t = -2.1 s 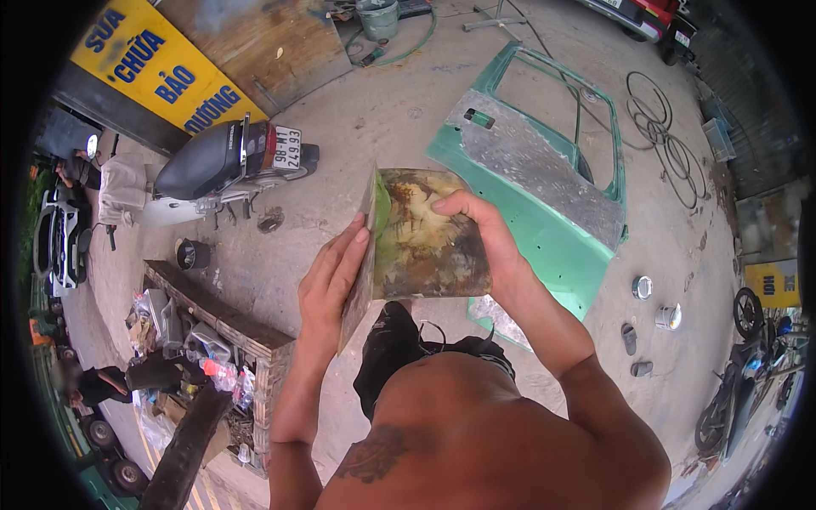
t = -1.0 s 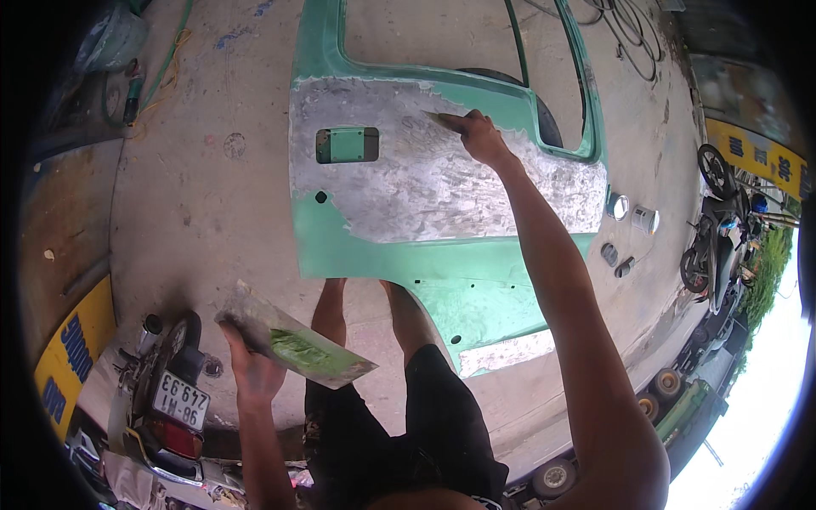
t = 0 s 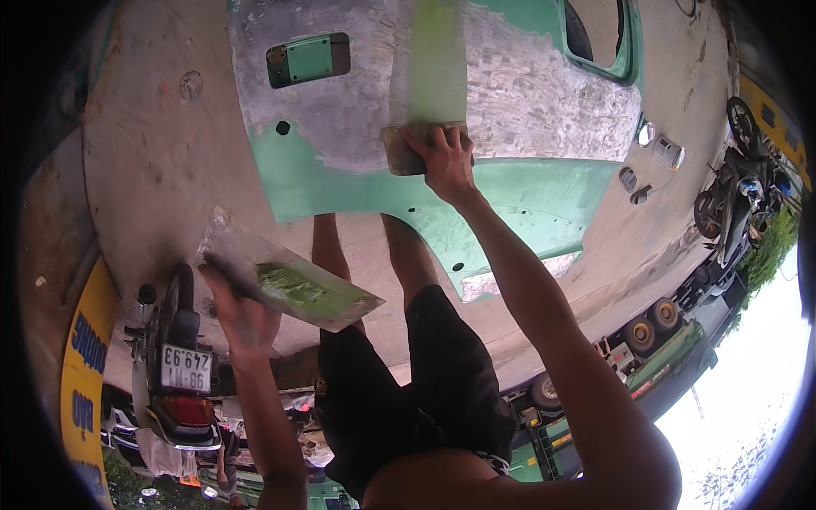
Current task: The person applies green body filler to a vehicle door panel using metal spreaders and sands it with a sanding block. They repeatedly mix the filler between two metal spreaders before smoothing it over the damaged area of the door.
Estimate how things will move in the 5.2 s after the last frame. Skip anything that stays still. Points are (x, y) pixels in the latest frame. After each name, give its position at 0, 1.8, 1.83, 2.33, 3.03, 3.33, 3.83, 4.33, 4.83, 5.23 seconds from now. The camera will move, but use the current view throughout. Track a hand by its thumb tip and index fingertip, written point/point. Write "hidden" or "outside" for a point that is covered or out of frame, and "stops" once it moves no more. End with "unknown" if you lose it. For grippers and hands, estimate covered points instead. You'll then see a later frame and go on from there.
long metal spreader with green filler mound: (286, 275) (275, 257) (278, 251) (296, 251) (271, 237) (263, 237) (238, 236) (235, 219) (234, 225) (230, 205)
stained metal spreader with rounded corners: (426, 148) (427, 162) (431, 166) outside (392, 6) outside (345, 1) outside outside (364, 33)
left hand: (201, 274)/(229, 238) (200, 240)/(205, 213) (194, 242)/(211, 211) (224, 248)/(236, 218) (186, 238)/(222, 193) (189, 238)/(219, 198) (172, 241)/(198, 199) (175, 231)/(201, 192) (172, 233)/(192, 202) (156, 218)/(180, 185)
right hand: (433, 159)/(405, 133) (430, 177)/(406, 152) (432, 177)/(407, 152) outside (404, 19)/outside outside (354, 18)/(319, 0) (319, 11)/outside outside (377, 42)/(342, 23)

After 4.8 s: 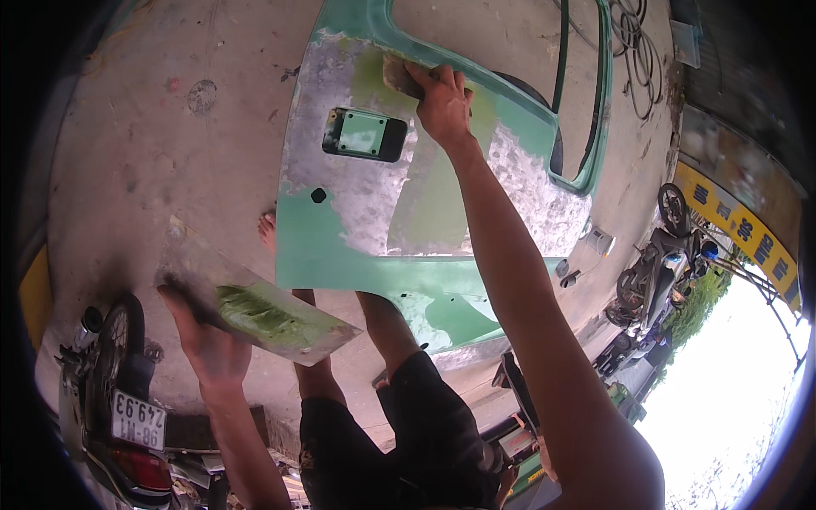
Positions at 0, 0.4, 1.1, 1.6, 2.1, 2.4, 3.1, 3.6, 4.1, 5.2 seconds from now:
long metal spreader with green filler mound: (252, 300) (254, 279) (292, 277) (322, 267) (431, 290) (403, 230) (293, 353) (181, 318) (188, 325) (201, 325)
stained metal spreader with rounded corners: (422, 82) (399, 134) (460, 103) (418, 268) (559, 264) (510, 312) (452, 238) (370, 194) (378, 221) (380, 258)
left hand: (180, 293)/(199, 259) (167, 271)/(194, 237) (199, 256)/(236, 220) (236, 234)/(291, 205) (393, 247)/(408, 226) (370, 236)/(352, 193) (288, 373)/(299, 343) (150, 339)/(140, 303) (134, 345)/(148, 304) (137, 341)/(156, 295)
right hand: (430, 97)/(410, 66) (406, 146)/(384, 118) (462, 112)/(452, 89) (424, 280)/(407, 254) (554, 298)/(531, 270) (520, 329)/(493, 305) (442, 255)/(432, 227) (371, 209)/(351, 181) (382, 233)/(358, 207) (376, 263)/(358, 250)

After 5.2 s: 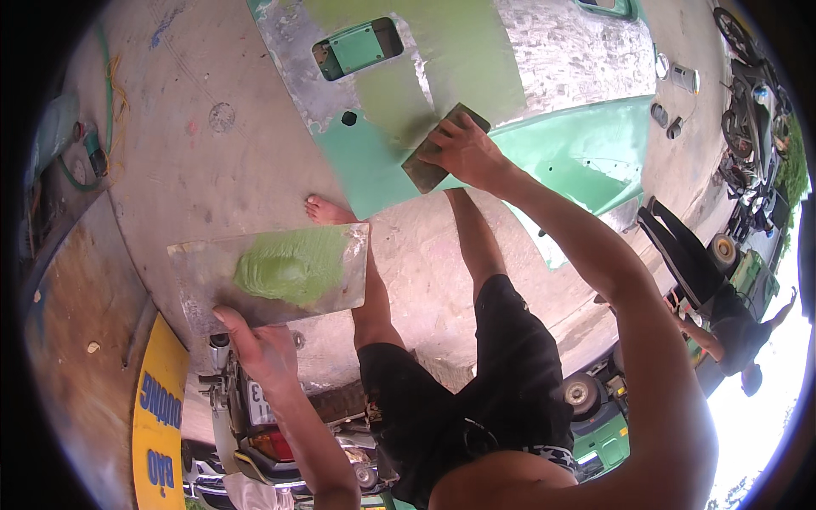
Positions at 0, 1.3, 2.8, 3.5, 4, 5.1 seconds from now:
long metal spreader with green filler mound: (272, 275) (300, 255) (304, 257) (311, 251) (299, 257) (359, 226)
stained metal spreader with rounded corners: (445, 148) (440, 42) (453, 43) (423, 39) (456, 23) (461, 109)
left hand: (211, 312)/(225, 269) (232, 295)/(245, 249) (236, 298)/(252, 251) (242, 288)/(260, 244) (232, 294)/(249, 250) (275, 223)/(302, 187)
right hand: (443, 154)/(419, 149) (453, 48)/(421, 32) (464, 49)/(436, 33) (436, 48)/(409, 27) (469, 28)/(439, 11) (458, 164)/(431, 151)

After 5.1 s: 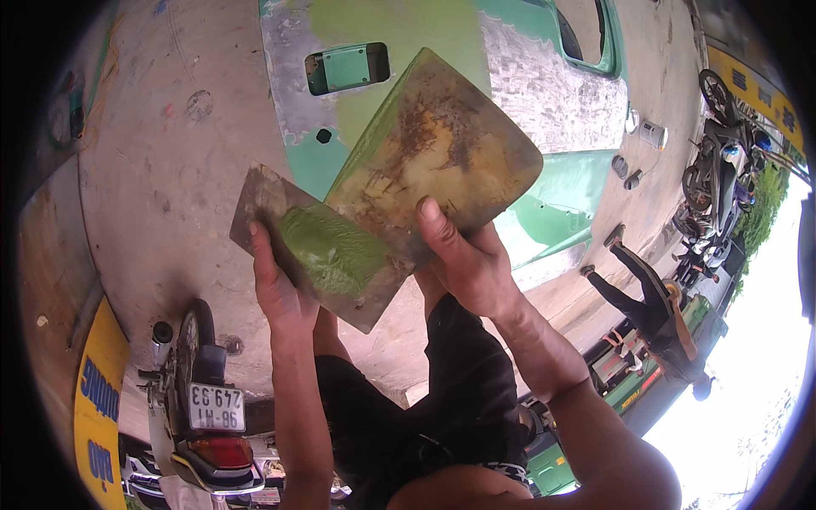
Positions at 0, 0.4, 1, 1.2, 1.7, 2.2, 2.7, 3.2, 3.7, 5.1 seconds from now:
long metal spreader with green filler mound: (319, 247) (201, 284) (243, 293) (243, 290) (256, 275) (290, 240) (176, 236) (245, 288) (248, 287) (227, 272)
stained metal spreader with rounded corners: (433, 157) (411, 198) (432, 121) (420, 116) (387, 234) (389, 317) (353, 219) (325, 189) outside (323, 33)
left hand: (241, 233)/(270, 201) (149, 289)/(170, 253) (182, 301)/(197, 268) (180, 299)/(196, 265) (201, 269)/(226, 229) (230, 238)/(259, 201) (179, 275)/(171, 245) (241, 302)/(223, 259) (230, 309)/(231, 294) (199, 301)/(203, 285)
right hand: (423, 209)/(399, 190) (424, 180)/(413, 172) (399, 95)/(398, 72) (393, 88)/(392, 77) (316, 181)/(273, 170) (330, 236)/(302, 200) (385, 175)/(366, 154) (321, 136)/(298, 138) outside (332, 40)/(303, 36)

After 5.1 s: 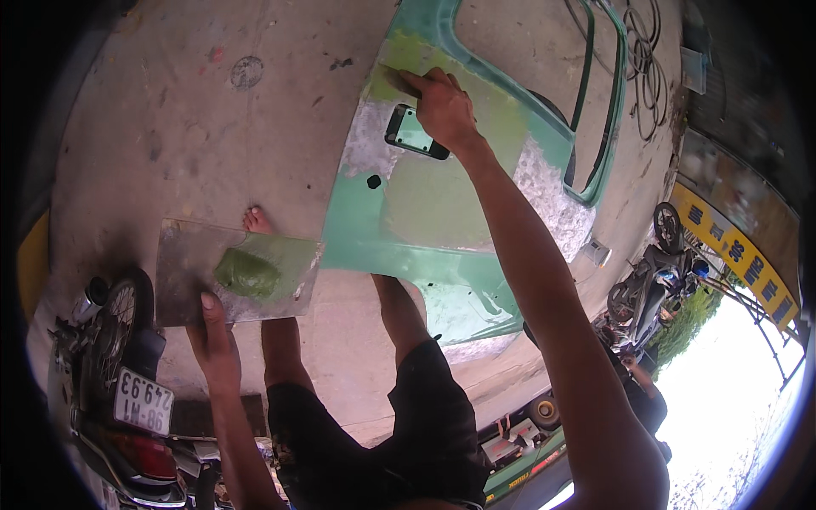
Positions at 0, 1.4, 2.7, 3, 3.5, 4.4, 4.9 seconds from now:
long metal spreader with green filler mound: (237, 273) (232, 275) (253, 297) (253, 299) (262, 293) (268, 302) (227, 301)
stained metal spreader with rounded corners: (418, 88) (446, 143) (384, 138) (411, 140) (416, 120) (428, 194) (397, 170)
left hand: (201, 294)/(195, 272) (182, 295)/(189, 261) (207, 321)/(216, 290) (208, 323)/(217, 290) (218, 317)/(227, 285) (218, 325)/(231, 291) (174, 320)/(191, 283)
right hand: (423, 99)/(400, 78) (440, 157)/(419, 134) (399, 152)/(365, 154) (423, 152)/(389, 153) (428, 132)/(393, 134) (428, 211)/(405, 194) (390, 182)/(391, 153)

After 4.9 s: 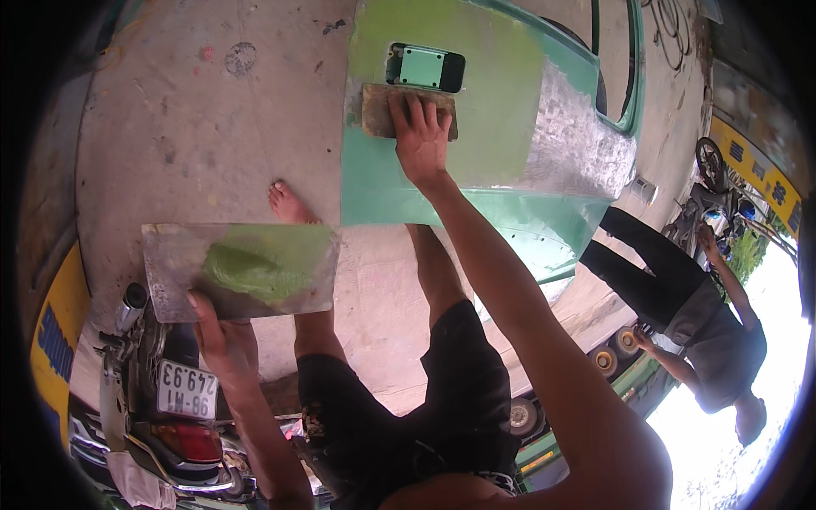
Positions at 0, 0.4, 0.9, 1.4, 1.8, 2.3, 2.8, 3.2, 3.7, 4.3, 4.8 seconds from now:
long metal spreader with green filler mound: (241, 270) (285, 272) (222, 267) (241, 285) (269, 270) (191, 284) (211, 295) (204, 285) (177, 293) (159, 306) (265, 203)
stained metal spreader with rounded corners: (409, 112) (417, 189) (462, 120) (446, 86) (442, 143) (381, 139) (345, 91) (164, 215) outside (295, 226) (503, 165)
left hand: (189, 298)/(204, 260) (220, 279)/(242, 243) (156, 278)/(174, 242) (183, 300)/(194, 266) (205, 260)/(229, 224) (164, 267)/(169, 254) (170, 289)/(180, 266) (165, 289)/(175, 263) (136, 289)/(144, 264) (117, 292)/(130, 276) (172, 240)/(205, 185)
right hand: (406, 126)/(399, 96) (417, 219)/(413, 183) (486, 131)/(471, 122) (443, 90)/(433, 88) (448, 131)/(454, 114) (361, 130)/(372, 114) (340, 125)/(340, 121) (168, 226)/(183, 217) (372, 0)/outside (295, 237)/(285, 225) (523, 166)/(505, 149)

